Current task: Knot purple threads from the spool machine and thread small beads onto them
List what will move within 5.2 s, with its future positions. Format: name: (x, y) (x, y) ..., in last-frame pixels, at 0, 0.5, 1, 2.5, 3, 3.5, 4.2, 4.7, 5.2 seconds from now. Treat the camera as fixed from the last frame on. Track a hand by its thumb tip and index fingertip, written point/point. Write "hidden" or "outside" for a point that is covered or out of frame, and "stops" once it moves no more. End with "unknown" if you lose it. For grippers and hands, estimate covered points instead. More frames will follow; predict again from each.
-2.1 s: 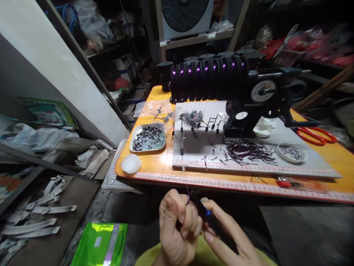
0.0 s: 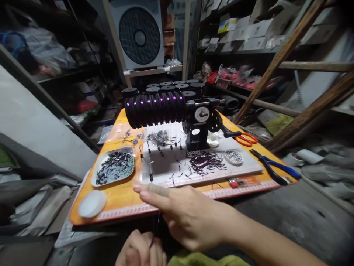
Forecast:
red-handled scissors: (244, 139) (244, 139) (244, 139) (244, 139) (256, 133) (205, 245) (190, 255) (222, 192) (246, 146)
pink-handled hook needle: hidden hidden hidden hidden hidden (153, 258) (145, 241) (141, 238) hidden
purple thread strand: (154, 233) (134, 218) (151, 188) hidden hidden (162, 217) (162, 219) (155, 217) (148, 207)
right hand: (173, 223)/(145, 190) (159, 204)/(132, 200) (161, 188)/(148, 186) (264, 118)/(245, 121) (256, 129)/(260, 124) (206, 243)/(187, 226) (187, 257)/(168, 237) unknown

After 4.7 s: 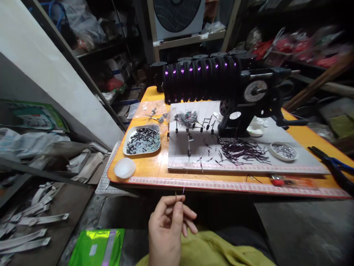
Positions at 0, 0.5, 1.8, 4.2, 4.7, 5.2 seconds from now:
red-handled scissors: (272, 185) (319, 139) stops
pink-handled hook needle: (176, 207) hidden hidden (151, 164) stops
purple thread strand: (184, 192) (176, 182) (175, 180) hidden (196, 217) (197, 221)
left hand: (184, 199)/(184, 200) (173, 196)/(174, 193) (156, 193)/(165, 179) (174, 186)/(174, 185) (186, 210)/(189, 216) (192, 214)/(191, 217)

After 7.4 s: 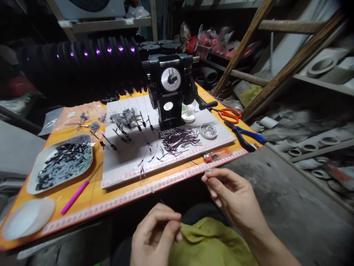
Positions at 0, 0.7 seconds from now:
purple thread strand: (189, 207) (195, 192)
left hand: (179, 213)/(183, 219) (189, 198)/(191, 200)
right hand: (207, 179)/(204, 178) (204, 189)/(200, 185)

